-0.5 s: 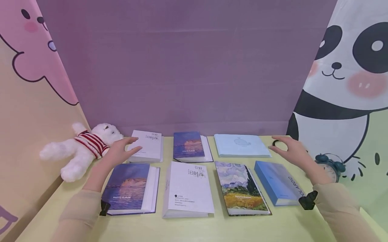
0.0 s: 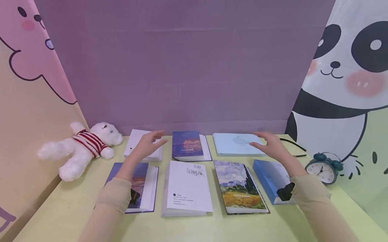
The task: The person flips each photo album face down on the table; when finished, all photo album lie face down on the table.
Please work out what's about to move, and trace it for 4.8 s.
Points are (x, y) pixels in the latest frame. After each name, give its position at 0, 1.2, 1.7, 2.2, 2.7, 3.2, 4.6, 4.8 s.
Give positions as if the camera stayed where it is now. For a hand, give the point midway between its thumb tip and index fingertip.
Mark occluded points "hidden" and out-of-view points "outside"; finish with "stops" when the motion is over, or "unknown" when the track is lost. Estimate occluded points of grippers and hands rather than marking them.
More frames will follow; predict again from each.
left hand: (175, 135) (220, 130) (226, 139) (226, 145) (223, 145) (221, 146) (226, 140) (227, 142)
right hand: (256, 138) (236, 143) (234, 149) (233, 151) (232, 153) (234, 154) (235, 140) (234, 136)

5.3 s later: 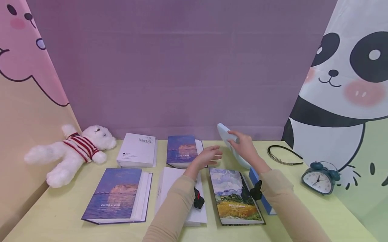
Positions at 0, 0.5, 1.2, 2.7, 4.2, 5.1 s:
light blue whale photo album: (234, 146) (234, 140) (232, 135) (241, 150) (237, 154) (236, 152)
left hand: (226, 147) (229, 147) (230, 147) (227, 156) stops
right hand: (234, 135) (241, 127) (248, 120) (268, 142) (264, 157) (264, 155)

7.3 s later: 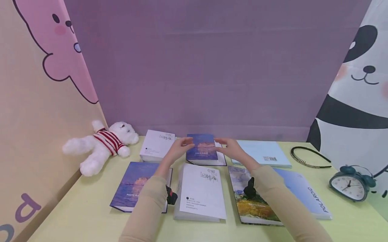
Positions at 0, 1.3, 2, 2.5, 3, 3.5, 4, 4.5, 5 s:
purple seascape photo album: (204, 149) (204, 150) (203, 147) (203, 144) (201, 143) (199, 140) (198, 139) (200, 140) (205, 141)
left hand: (201, 141) (197, 153) (195, 147) (195, 142) (196, 143) (199, 142) (200, 139) (198, 141) (204, 145)
right hand: (221, 143) (221, 158) (217, 156) (214, 152) (209, 148) (209, 145) (207, 135) (207, 138) (212, 137)

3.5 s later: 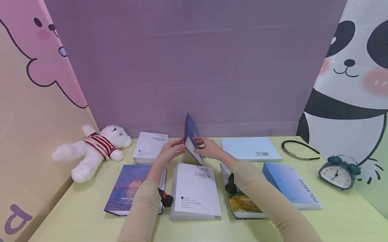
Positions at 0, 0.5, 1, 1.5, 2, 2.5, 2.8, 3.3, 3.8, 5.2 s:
purple seascape photo album: (192, 139) (191, 138) (193, 139) (198, 140) (200, 140) (198, 143) (199, 144) (199, 146) (198, 147) (196, 149)
left hand: (192, 141) (193, 138) (192, 140) (197, 144) (199, 147) (196, 153) (194, 154) stops
right hand: (202, 144) (200, 134) (200, 136) (204, 135) (207, 134) (215, 136) (216, 140) (218, 144) (218, 149) (215, 154)

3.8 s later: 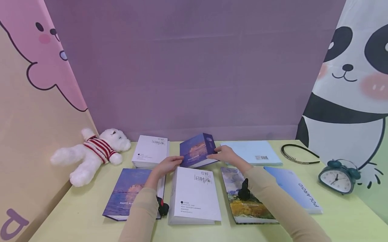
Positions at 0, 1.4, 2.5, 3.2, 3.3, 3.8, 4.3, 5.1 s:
left hand: (191, 158) (191, 158) (193, 157) (177, 146) (173, 145) (151, 143) (144, 154) (145, 156)
right hand: (218, 152) (214, 158) (215, 157) (204, 148) (201, 146) (184, 147) (174, 153) (168, 163)

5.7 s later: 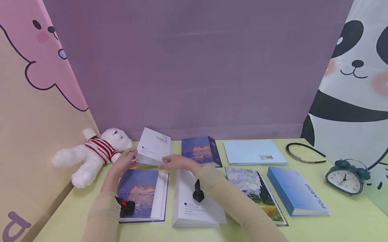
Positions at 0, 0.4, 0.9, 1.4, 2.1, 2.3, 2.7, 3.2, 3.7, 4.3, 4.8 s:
white photo album with lettering: (153, 147) (151, 147) (151, 146) (151, 144) (148, 144) (149, 143) (151, 144) (160, 145) (161, 147) (159, 151) (157, 153)
left hand: (148, 149) (145, 148) (146, 146) (146, 146) (147, 143) (147, 142) (151, 144) (160, 150) (162, 154) stops
right hand: (169, 160) (165, 157) (157, 152) (158, 151) (159, 149) (160, 147) (159, 146) (169, 143) (175, 145) (175, 151) (175, 154)

